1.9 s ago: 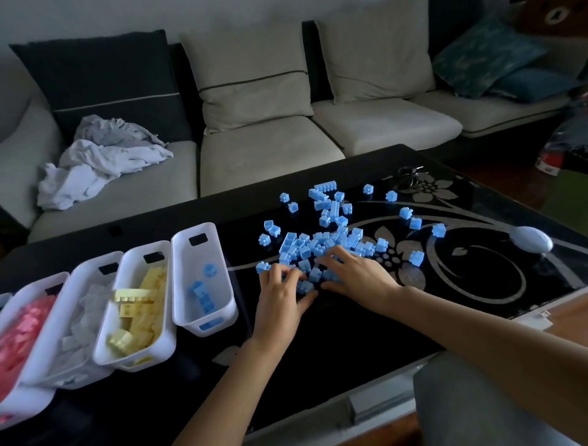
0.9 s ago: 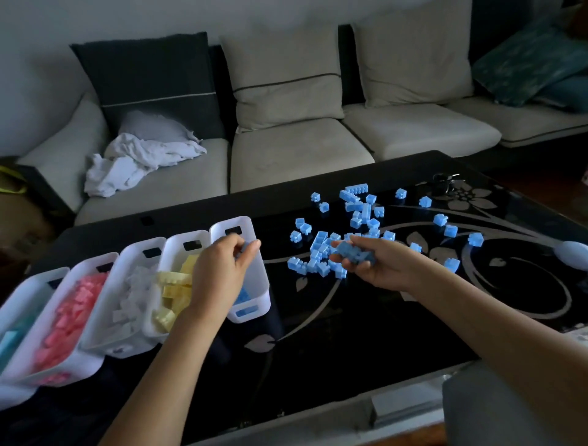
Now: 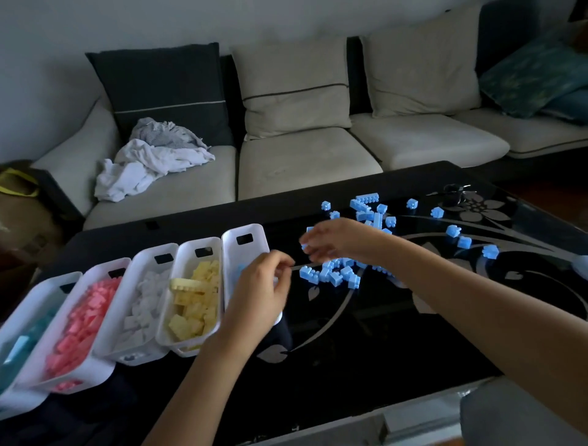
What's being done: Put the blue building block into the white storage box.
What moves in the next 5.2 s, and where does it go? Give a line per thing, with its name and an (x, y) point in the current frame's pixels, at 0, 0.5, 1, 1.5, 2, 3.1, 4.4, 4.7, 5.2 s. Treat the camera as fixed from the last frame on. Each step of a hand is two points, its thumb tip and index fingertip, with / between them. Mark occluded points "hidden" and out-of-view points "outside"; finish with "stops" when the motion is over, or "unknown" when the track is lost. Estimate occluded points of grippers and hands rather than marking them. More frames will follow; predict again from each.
handful of blue blocks: (310, 274) (319, 276) (329, 278) (250, 270) hidden hidden hidden hidden hidden
handful of blue blocks: hidden (356, 284) (350, 279) (343, 267) (258, 249) hidden hidden hidden hidden
handful of blue blocks: hidden hidden hidden (334, 286) (334, 286) (337, 272) (242, 279) hidden hidden
handful of blue blocks with a long brick: hidden (392, 267) (392, 267) hidden hidden (391, 266) (326, 237) (257, 245) (252, 254)
left hand: (287, 267)/(293, 262) (324, 285)/(318, 260) (330, 274)/(325, 265) (252, 271)/(249, 259) (232, 273)/(232, 261) (348, 272)/(333, 262) (253, 276)/(249, 271) (240, 268)/(237, 262) (242, 267)/(240, 266)
right hand: (309, 247)/(300, 242) (341, 293)/(344, 275) (341, 285)/(341, 273) (341, 259)/(328, 260) (249, 225)/(259, 225) (387, 278)/(403, 252) (325, 221)/(312, 246) (250, 240)/(249, 242) (242, 238)/(253, 233)

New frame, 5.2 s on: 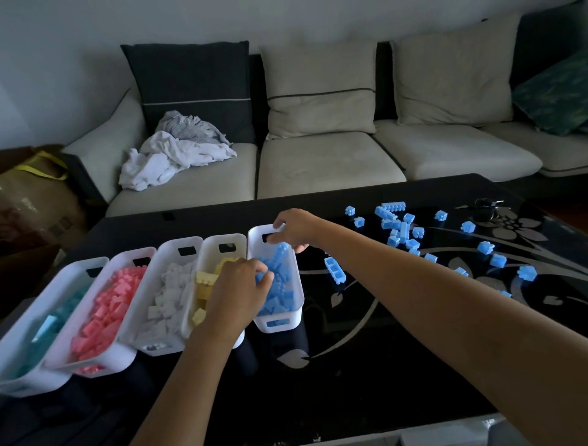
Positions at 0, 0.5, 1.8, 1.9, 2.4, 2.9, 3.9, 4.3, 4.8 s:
long blue block: (335, 270) (335, 270) (330, 235) (300, 239) hidden hidden hidden hidden hidden
handful of blue blocks: hidden (372, 268) (375, 281) (371, 282) (358, 247) hidden hidden hidden hidden
handful of blue blocks: hidden hidden hidden hidden hidden hidden (383, 264) (368, 254) (276, 279)
handful of blue blocks: hidden hidden hidden hidden hidden hidden (419, 267) (414, 264) (403, 245)
left hand: (268, 267)/(265, 265) (290, 264)/(292, 252) (342, 236)/(329, 231) (308, 239)/(298, 233) (290, 278)/(288, 258) (267, 274)/(268, 269) (385, 266)/(373, 256) (377, 252)/(365, 245) (292, 280)/(285, 269)
right hand: (268, 237)/(279, 233) (344, 229)/(335, 224) (377, 287)/(366, 281) (374, 288)/(363, 285) (350, 238)/(339, 243) (290, 222)/(286, 221) (412, 274)/(408, 254) (410, 267)/(413, 260) (396, 233)/(390, 231)

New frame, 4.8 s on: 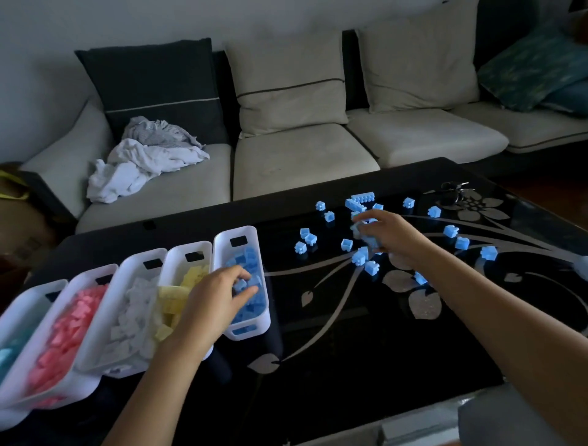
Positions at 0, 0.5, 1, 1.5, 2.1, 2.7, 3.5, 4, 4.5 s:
handful of blue blocks: (367, 237) (247, 238) hidden hidden hidden hidden hidden hidden hidden
handful of blue blocks: (366, 262) (366, 262) (366, 262) (366, 262) (377, 268) (359, 263) (237, 273) hidden hidden
handful of blue blocks: (466, 243) (466, 243) (466, 243) (466, 243) (418, 235) (422, 250) (293, 240) hidden hidden
left hand: (256, 285)/(249, 273) (226, 276)/(225, 267) (246, 275)/(244, 262) (334, 272)/(315, 243) (407, 281)/(392, 242) (381, 264)/(365, 240) (256, 265)/(249, 276) (228, 272)/(231, 268) (331, 261)/(322, 233)
right hand: (358, 226)/(353, 224) (238, 220)/(255, 213) (326, 228)/(317, 230) (453, 250)/(463, 221) (416, 285)/(411, 237) (414, 250)/(419, 231) (279, 228)/(278, 240) (268, 239)/(262, 240) (367, 271)/(363, 234)

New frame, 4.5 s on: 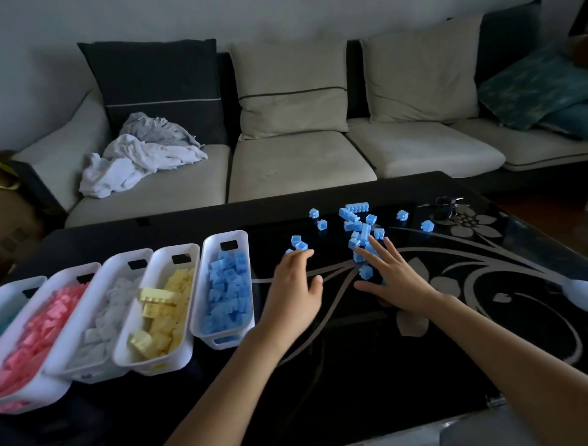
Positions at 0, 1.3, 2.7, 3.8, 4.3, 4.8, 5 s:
handful of small blue blocks: (297, 245) (257, 245) hidden hidden hidden hidden hidden
handful of blue blocks: (364, 260) (385, 279) hidden hidden hidden hidden hidden
handful of blue blocks: (322, 224) (322, 224) hidden (326, 224) (349, 245) (277, 245) (231, 269)
handful of blue blocks: hidden (364, 244) (364, 244) (366, 245) (380, 248) (360, 254) (316, 260)
left hand: (320, 272)/(312, 243) (264, 235)/(260, 237) (220, 270)/(221, 264) (330, 228)/(327, 216) (354, 252)/(341, 244) (282, 246)/(280, 239) (237, 271)/(232, 262)
right hand: (356, 284)/(355, 245) (375, 255)/(378, 257) (262, 217)/(257, 221) (357, 254)/(352, 238) (369, 251)/(372, 237) (355, 231)/(334, 238) (313, 230)/(294, 248)

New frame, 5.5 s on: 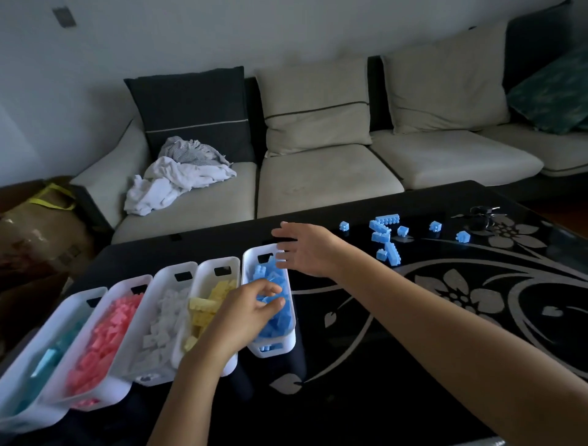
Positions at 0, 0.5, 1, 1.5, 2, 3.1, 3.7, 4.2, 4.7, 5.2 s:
handful of blue blocks: (345, 226) (345, 226) (345, 226) (375, 237) (384, 255) hidden hidden hidden hidden hidden
handful of small blue blocks: (449, 232) (449, 232) (435, 224) (413, 233) (426, 262) hidden hidden hidden hidden hidden
pair of long blue blocks: (383, 223) (383, 223) (383, 223) (383, 223) (383, 223) (383, 223) (383, 223) (388, 223) (382, 227) (354, 250)
handful of blue blocks with a long brick: (390, 254) (390, 254) (390, 254) (390, 254) (390, 254) (390, 254) (390, 254) (402, 256) (409, 251) (423, 261)
left hand: (282, 297)/(284, 292) (334, 241)/(326, 225) (360, 232)/(340, 216) (385, 239)/(372, 232) (391, 253)/(385, 250) (268, 279)/(260, 289) (357, 229)/(348, 220) (388, 219)/(390, 212) (388, 235)/(381, 234) (372, 242)/(366, 249)
right hand: (276, 231)/(272, 236) (413, 237)/(418, 220) (422, 231)/(430, 211) (401, 240)/(399, 233) (408, 259)/(418, 259) (299, 225)/(285, 231) (388, 275)/(391, 238) (389, 270)/(380, 248) (398, 252)/(401, 245) (413, 256)/(418, 257)

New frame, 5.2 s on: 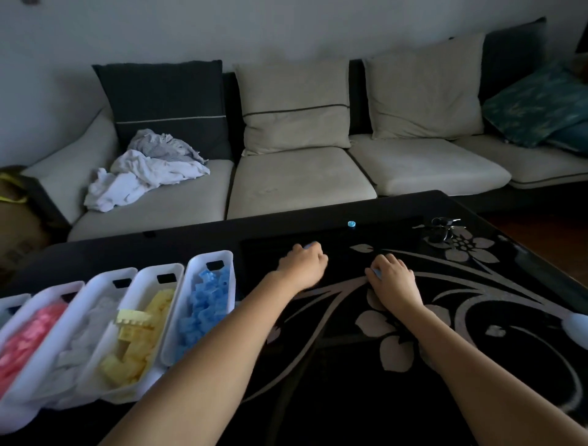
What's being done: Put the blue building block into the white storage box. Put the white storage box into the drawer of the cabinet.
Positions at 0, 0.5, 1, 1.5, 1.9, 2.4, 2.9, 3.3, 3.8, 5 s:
pair of long blue blocks: (309, 260) (264, 293) (199, 341) (199, 341) (199, 341) (199, 341) (199, 341) (199, 341) (199, 341) hidden
handful of blue blocks with a long brick: (378, 273) (263, 254) (210, 293) (210, 293) (210, 293) (210, 293) (210, 293) (210, 293) (210, 293) hidden
white storage box of teal blocks: (9, 311) (9, 311) (9, 311) (9, 311) (9, 311) (9, 311) outside outside outside hidden
left hand: (324, 253)/(319, 260) (219, 297)/(211, 314) (203, 305)/(204, 326) (208, 290)/(209, 278) (209, 300)/(209, 289) (29, 312)/(40, 304) outside outside (271, 334)/(274, 329) outside/(483, 399)
right hand: (366, 268)/(372, 269) (248, 234)/(246, 243) (201, 230)/(209, 246) (329, 239)/(348, 216) (330, 240)/(328, 234) (150, 260)/(152, 252) outside (25, 300)/(25, 302) (282, 282)/(307, 299) outside

